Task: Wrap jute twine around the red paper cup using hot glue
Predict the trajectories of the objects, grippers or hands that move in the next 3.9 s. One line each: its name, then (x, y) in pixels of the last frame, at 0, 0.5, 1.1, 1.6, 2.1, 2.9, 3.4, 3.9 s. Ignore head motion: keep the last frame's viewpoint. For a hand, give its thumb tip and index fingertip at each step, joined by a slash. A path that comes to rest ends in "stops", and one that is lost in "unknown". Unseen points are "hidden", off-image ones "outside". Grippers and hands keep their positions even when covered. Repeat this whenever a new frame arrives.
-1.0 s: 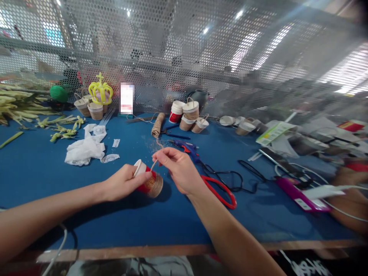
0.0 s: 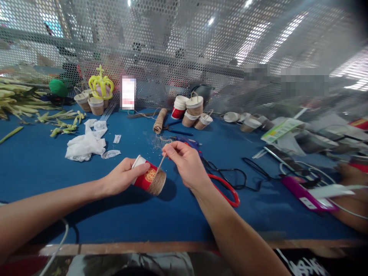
red paper cup partly wrapped in twine: (149, 176) (149, 176) (149, 175) (142, 155) (143, 157) stops
jute twine strand: (162, 161) (160, 163) (158, 157) (150, 140) stops
left hand: (153, 165)/(147, 177) (151, 168)/(144, 181) (148, 170)/(140, 185) (142, 143)/(146, 149) (145, 147)/(150, 151) (142, 147)/(149, 150) (145, 148)/(152, 151) (145, 149)/(151, 152)
right hand: (164, 145)/(163, 151) (161, 148)/(160, 154) (154, 154)/(156, 162) (153, 154)/(153, 152) (151, 160)/(152, 154) (152, 161)/(152, 156) (153, 161)/(153, 157) (152, 161)/(154, 159)

